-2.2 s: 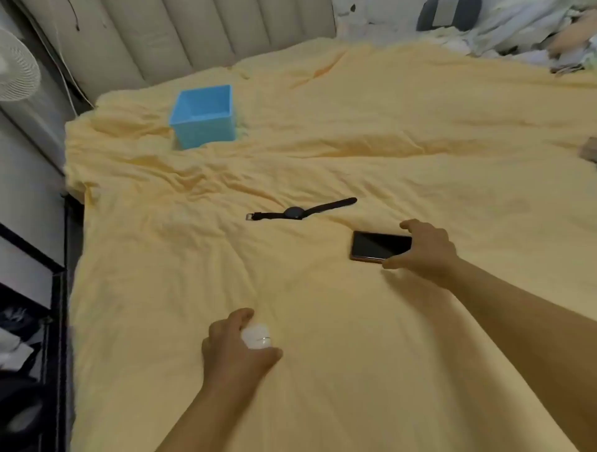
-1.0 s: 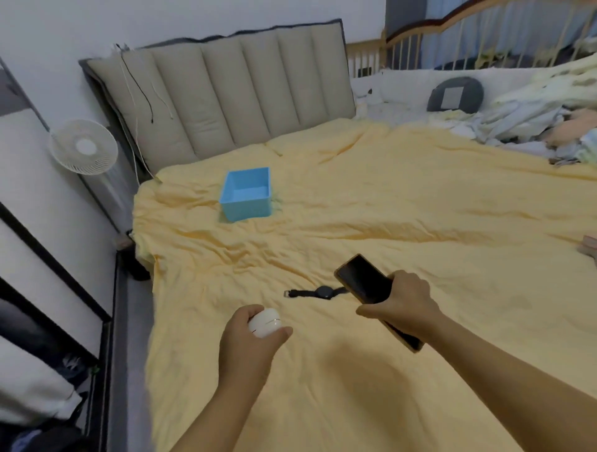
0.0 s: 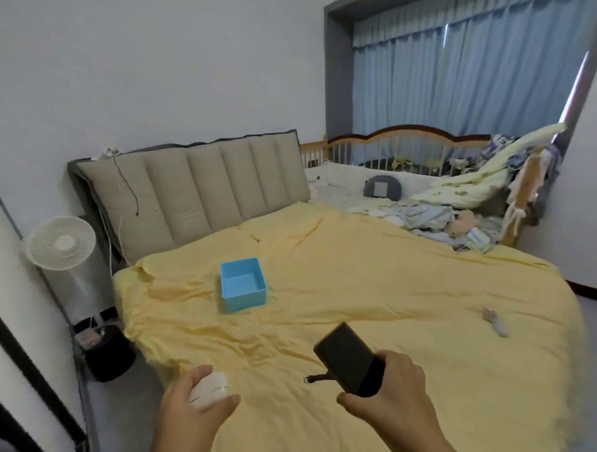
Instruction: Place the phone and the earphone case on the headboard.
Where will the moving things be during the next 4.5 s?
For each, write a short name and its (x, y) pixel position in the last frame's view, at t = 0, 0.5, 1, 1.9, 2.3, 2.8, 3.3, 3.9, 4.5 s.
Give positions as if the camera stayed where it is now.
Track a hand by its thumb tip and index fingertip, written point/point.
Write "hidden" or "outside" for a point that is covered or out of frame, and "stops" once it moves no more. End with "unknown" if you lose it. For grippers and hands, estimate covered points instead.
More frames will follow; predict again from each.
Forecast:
black phone with orange case: (360, 372) (320, 311) (238, 227) (137, 199) (121, 192) (126, 183) (142, 214) (158, 246) (158, 250)
white earphone case: (209, 390) (214, 302) (177, 229) (102, 208) (96, 198) (103, 187) (120, 206) (137, 240) (140, 238)
left hand: (248, 410)/(222, 367) (239, 308)/(220, 287) (190, 234)/(179, 219) (116, 211)/(105, 201) (107, 200)/(99, 193) (112, 189)/(104, 182) (128, 206)/(121, 202) (144, 240)/(138, 236) (146, 238)/(140, 234)
right hand: (337, 394)/(363, 362) (309, 332)/(334, 310) (237, 243)/(260, 233) (140, 213)/(157, 205) (125, 204)/(140, 196) (128, 194)/(141, 187) (142, 222)/(154, 216) (157, 252)/(167, 248) (156, 247)/(168, 244)

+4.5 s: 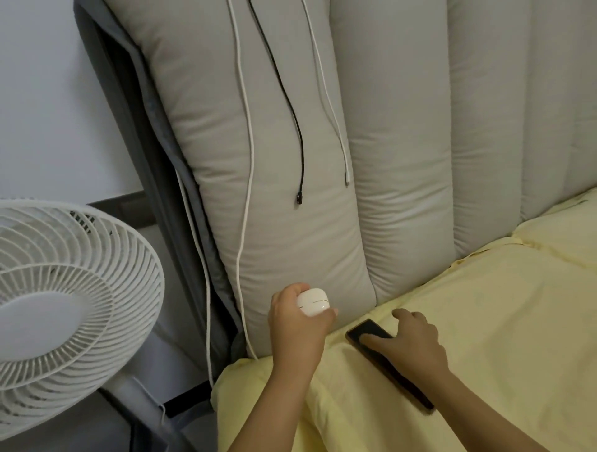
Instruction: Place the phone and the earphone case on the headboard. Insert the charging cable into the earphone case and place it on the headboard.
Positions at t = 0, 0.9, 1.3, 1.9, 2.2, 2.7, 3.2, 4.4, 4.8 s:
black phone with orange case: (387, 363) (363, 305) stops
white earphone case: (313, 302) (253, 205) (274, 194) (280, 137) (267, 95) outside outside outside outside
short white charging cable: (326, 93) (326, 93) (326, 93) (314, 47) (311, 28) outside outside outside outside
left hand: (337, 308)/(312, 283) (286, 212)/(254, 181) (304, 197)/(276, 171) (315, 139)/(283, 115) (282, 78)/(280, 83) outside outside outside outside
right hand: (361, 332)/(390, 313) (299, 179)/(310, 187) (348, 159)/(361, 157) (327, 170)/(335, 169) (324, 154)/(328, 157) outside outside outside outside

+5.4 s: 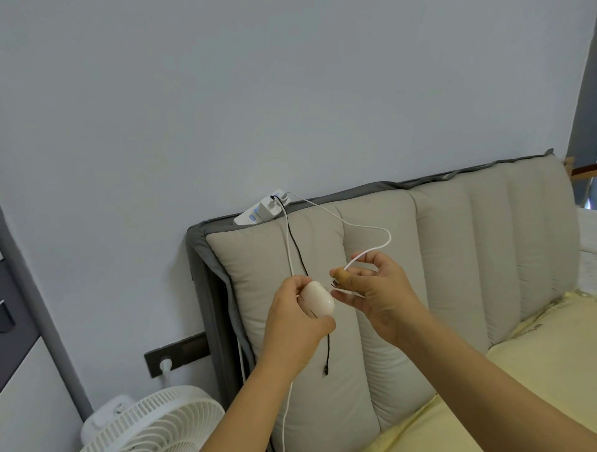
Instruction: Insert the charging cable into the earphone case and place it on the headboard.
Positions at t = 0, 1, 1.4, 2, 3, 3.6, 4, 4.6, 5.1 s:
white earphone case: (317, 299) (322, 295) (323, 298) (320, 305) (320, 302) (324, 297) (330, 305) (331, 278) (332, 258)
short white charging cable: (362, 226) (363, 221) (361, 222) (354, 239) (355, 235) (348, 244) (345, 247) (335, 226) (328, 215)
left hand: (334, 322)/(318, 281) (340, 305)/(320, 276) (341, 304)/(318, 282) (343, 311)/(322, 294) (345, 307)/(323, 295) (346, 302)/(324, 288) (354, 312)/(324, 282) (349, 284)/(324, 259) (345, 262)/(327, 243)
right hand: (333, 274)/(346, 255) (331, 274)/(348, 259) (327, 278)/(346, 265) (322, 283)/(342, 271) (328, 276)/(330, 280) (331, 271)/(334, 277) (340, 279)/(342, 286) (340, 257)/(342, 263) (339, 242)/(340, 246)

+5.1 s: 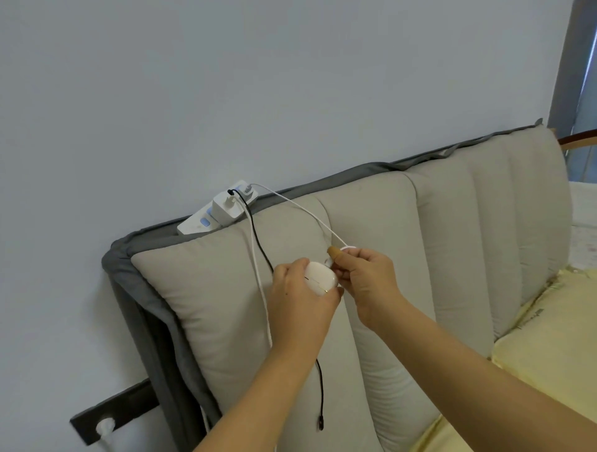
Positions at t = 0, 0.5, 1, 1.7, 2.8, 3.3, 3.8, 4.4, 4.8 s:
white earphone case: (320, 278) (334, 279) (306, 178) (310, 175) hidden (306, 185) hidden hidden hidden
short white charging cable: (310, 213) (315, 214) (339, 225) (332, 226) (336, 227) (336, 224) (344, 217) stops
left hand: (340, 283)/(311, 255) (353, 284)/(327, 262) (321, 181)/(301, 172) (319, 183)/(301, 179) unknown
right hand: (329, 252)/(330, 259) (342, 257)/(346, 265) (314, 165)/(317, 170) (326, 172)/(324, 173) (330, 172)/(332, 177) (331, 170)/(332, 173) (363, 170)/(371, 169) outside outside

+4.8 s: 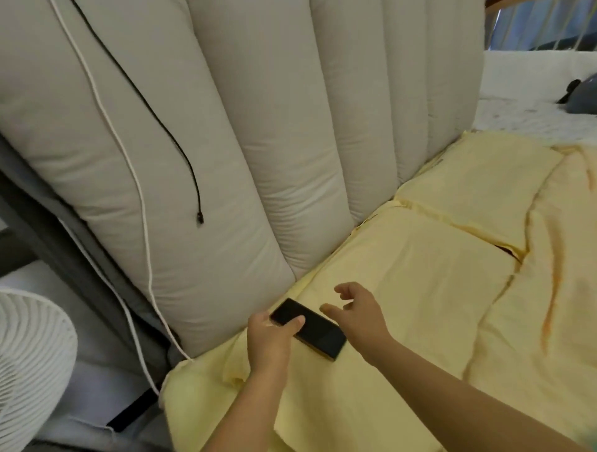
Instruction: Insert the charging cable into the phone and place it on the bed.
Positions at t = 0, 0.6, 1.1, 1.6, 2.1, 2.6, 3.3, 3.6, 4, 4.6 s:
black phone with orange case: (311, 329) (305, 330) (279, 296) (136, 183) outside (32, 319) outside outside hidden outside
long white charging cable: (141, 200) (141, 200) (141, 200) (141, 200) (141, 200) (194, 233) (230, 129) (251, 114) (156, 24) (147, 15)
left hand: (306, 317)/(272, 309) (313, 329)/(292, 327) (290, 301)/(266, 283) (186, 211)/(122, 178) (33, 252)/outside (84, 308)/(38, 293) (22, 252)/outside (54, 107)/(13, 105) outside outside
right hand: (320, 304)/(334, 286) (313, 316)/(326, 301) (290, 288)/(306, 272) (195, 179)/(220, 172) (158, 248)/(173, 239) (166, 351)/(182, 329) (124, 239)/(110, 245) (185, 80)/(179, 93) outside outside

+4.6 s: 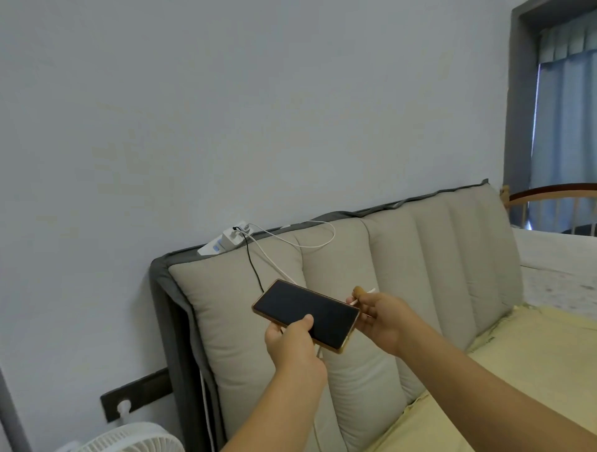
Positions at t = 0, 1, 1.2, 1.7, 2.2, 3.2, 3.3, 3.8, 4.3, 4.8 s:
black phone with orange case: (306, 313) (296, 296) (302, 286) (289, 301) (280, 310) (270, 318) (274, 321) (289, 323) (301, 358) (284, 366)
long white charging cable: (285, 274) (359, 321) (361, 362) (346, 362) (353, 375) (356, 405) (357, 405) (365, 405) (374, 402) (376, 395)
left hand: (313, 320)/(290, 311) (304, 303)/(278, 293) (309, 292)/(282, 283) (298, 304)/(271, 296) (289, 316)/(263, 309) (279, 325)/(254, 319) (283, 326)/(259, 321) (291, 328)/(273, 312) (293, 357)/(304, 326) (274, 363)/(294, 327)
right hand: (353, 296)/(347, 296) (370, 305)/(386, 284) (357, 312)/(356, 297) (348, 334)/(346, 332) (348, 348)/(347, 336) (342, 337)/(340, 335) (341, 340)/(340, 338) (354, 331)/(354, 330) (363, 324)/(362, 322) (351, 337)/(351, 332)

